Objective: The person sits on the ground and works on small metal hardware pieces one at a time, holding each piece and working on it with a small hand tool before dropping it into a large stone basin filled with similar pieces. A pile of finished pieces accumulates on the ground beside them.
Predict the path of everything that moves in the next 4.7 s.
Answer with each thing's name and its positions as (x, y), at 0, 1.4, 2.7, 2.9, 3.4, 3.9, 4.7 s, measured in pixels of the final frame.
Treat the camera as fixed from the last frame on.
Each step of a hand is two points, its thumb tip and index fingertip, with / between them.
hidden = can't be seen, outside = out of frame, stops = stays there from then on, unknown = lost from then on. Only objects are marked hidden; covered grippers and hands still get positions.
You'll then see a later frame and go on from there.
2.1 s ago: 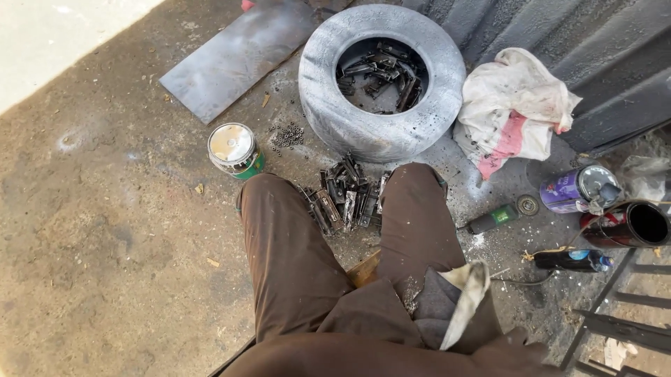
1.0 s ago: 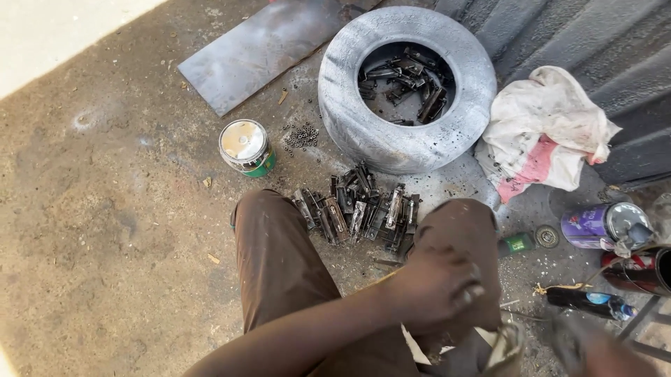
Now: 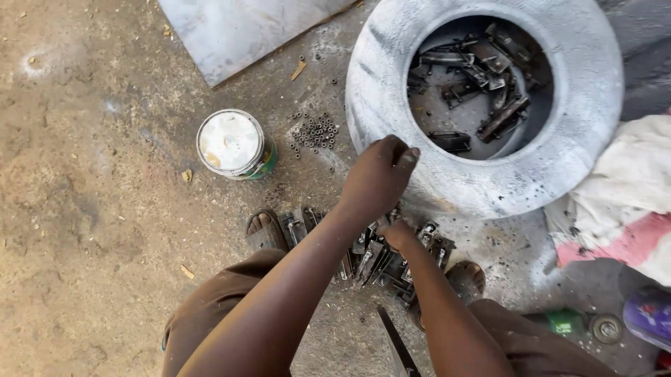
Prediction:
left hand: (414, 151)/(406, 158) (389, 132)/(358, 147) stops
right hand: (385, 221)/(394, 225) (397, 179)/(397, 173) (393, 174)/(392, 167) (393, 173)/(391, 166) (398, 166)/(395, 167) (393, 169)/(394, 162) (394, 170)/(395, 172)

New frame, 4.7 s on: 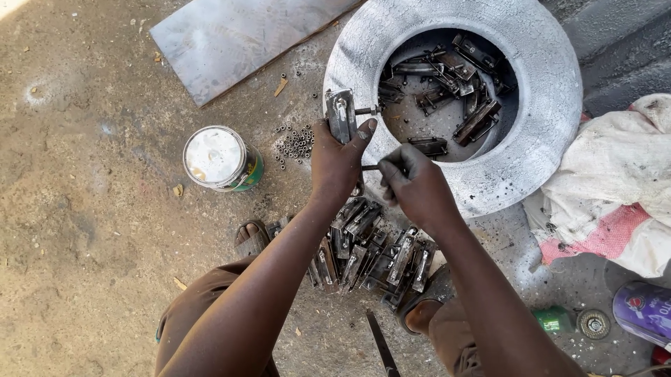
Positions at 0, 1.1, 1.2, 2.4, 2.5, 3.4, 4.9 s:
metal latch plate with bolts: (344, 137) (376, 155) (375, 156) (367, 153) (369, 154) (364, 152) (363, 152)
left hand: (375, 120)/(345, 134) (403, 141)/(371, 144) (400, 140)/(371, 145) (384, 136)/(367, 147) (385, 137)/(367, 147) (382, 134)/(367, 148) (381, 133)/(366, 148)
right hand: (382, 166)/(385, 167) (426, 130)/(410, 154) (421, 135)/(413, 150) (405, 146)/(409, 139) (407, 145)/(408, 143) (409, 144)/(404, 147) (415, 139)/(411, 143)

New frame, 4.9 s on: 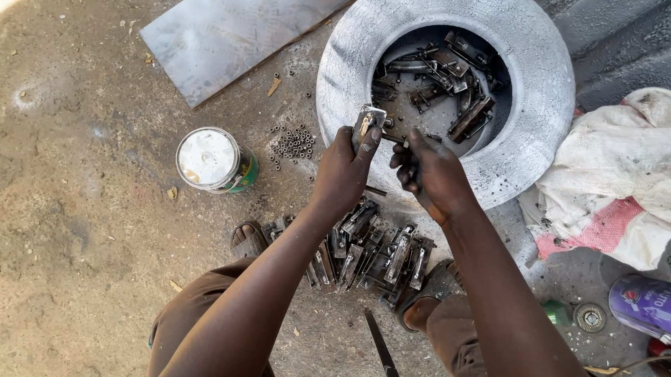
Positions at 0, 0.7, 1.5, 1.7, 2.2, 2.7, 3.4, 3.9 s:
metal latch plate with bolts: (359, 150) (356, 147) (330, 139) stops
left hand: (376, 131)/(361, 146) (366, 124)/(359, 143) (310, 109)/(334, 124) (308, 106)/(332, 123) (306, 106)/(332, 123) (302, 105)/(331, 121) stops
right hand: (410, 135)/(406, 140) (413, 136)/(405, 144) (368, 177)/(368, 175) (367, 176)/(364, 175) (365, 177)/(362, 171) (367, 173)/(361, 166) (367, 176)/(360, 160) (369, 175)/(360, 160)

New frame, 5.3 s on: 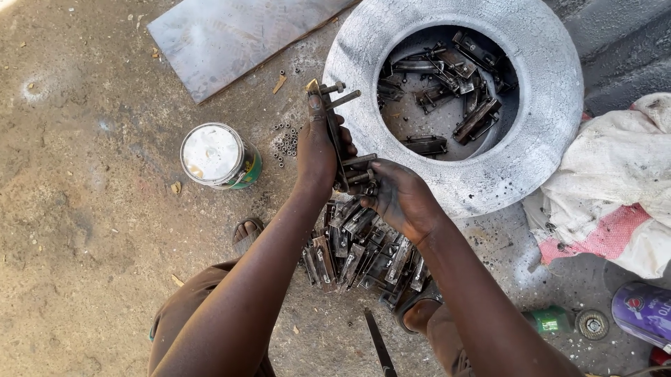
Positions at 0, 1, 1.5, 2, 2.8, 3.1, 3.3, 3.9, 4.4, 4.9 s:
metal latch plate with bolts: (332, 136) (335, 136) (371, 152) (367, 151) (373, 153) (377, 152) (379, 153) (379, 151) (382, 152) (377, 149)
handful of small metal nuts: (370, 188) (374, 189) (403, 172) (436, 152) (436, 152) hidden hidden hidden hidden (434, 156)
left hand: (310, 101)/(338, 124) (314, 102)/(342, 126) (383, 135)/(379, 162) (380, 132)/(366, 154) (384, 135)/(372, 157) (389, 139)/(376, 158) (390, 142)/(377, 160) (389, 139)/(380, 160) (391, 142)/(378, 162) (385, 137)/(379, 163)
right hand: (377, 170)/(359, 163) (379, 170)/(362, 167) (418, 137)/(409, 140) (407, 141)/(409, 134) (403, 151)/(412, 137) (420, 138)/(411, 145) (419, 140)/(413, 147) (413, 147)/(413, 145) (408, 146)/(409, 146) (415, 146)/(417, 145)

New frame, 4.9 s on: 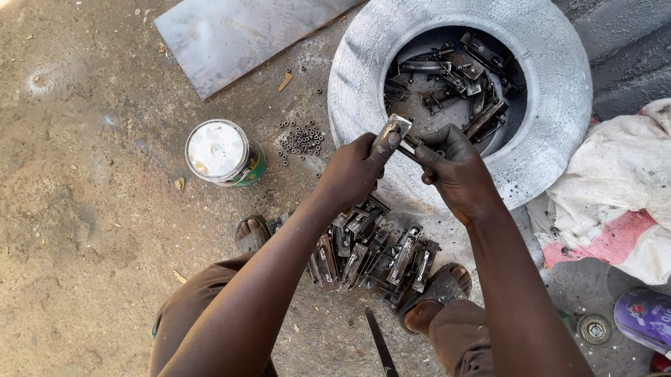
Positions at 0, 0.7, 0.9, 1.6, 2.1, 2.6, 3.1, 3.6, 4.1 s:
handful of small metal nuts: (439, 155) (429, 158) (427, 159) (427, 166) (425, 171) (429, 169) (437, 164) (439, 166) hidden
left hand: (391, 136)/(383, 161) (392, 135)/(383, 163) (393, 136)/(384, 163) (391, 136)/(384, 164) (392, 136)/(383, 161) (393, 137)/(384, 160) (395, 147)/(380, 164) (411, 214)/(399, 196) (381, 186)/(364, 177)
right hand: (420, 145)/(422, 143) (424, 141)/(422, 141) (426, 138)/(422, 139) (426, 142)/(419, 141) (430, 140)/(420, 142) (432, 142)/(423, 146) (439, 139)/(430, 142) (441, 141)/(433, 146) (358, 159)/(356, 160)

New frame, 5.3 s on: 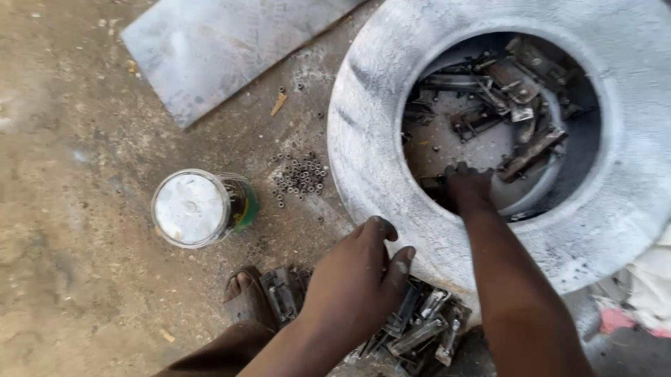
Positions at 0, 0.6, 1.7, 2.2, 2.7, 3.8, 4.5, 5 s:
metal latch plate with bolts and brass end: (438, 190) (492, 160) (386, 324) (390, 326) (383, 326) stops
left hand: (406, 256)/(387, 242) (410, 234)/(399, 227) (380, 222)/(396, 223) stops
right hand: (448, 180)/(450, 171) (507, 151)/(500, 157) (444, 235)/(444, 227) (446, 233)/(436, 222) (449, 238)/(444, 219) (442, 237)/(438, 224) (447, 234)/(437, 217) (445, 236)/(438, 216)

